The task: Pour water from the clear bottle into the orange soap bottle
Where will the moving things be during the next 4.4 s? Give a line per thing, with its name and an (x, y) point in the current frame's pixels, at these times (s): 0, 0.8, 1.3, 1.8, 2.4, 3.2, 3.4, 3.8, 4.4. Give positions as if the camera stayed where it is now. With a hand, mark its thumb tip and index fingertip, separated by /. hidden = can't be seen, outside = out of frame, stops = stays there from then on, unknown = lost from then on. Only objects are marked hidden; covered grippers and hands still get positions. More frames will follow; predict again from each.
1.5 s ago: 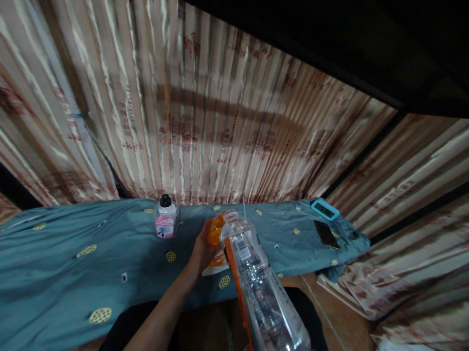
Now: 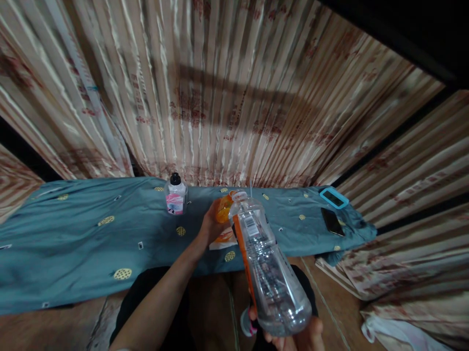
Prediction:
right hand: (318, 321)/(277, 289) (320, 325)/(279, 289) (316, 320)/(273, 289) (317, 320)/(273, 290) (320, 331)/(271, 287) stops

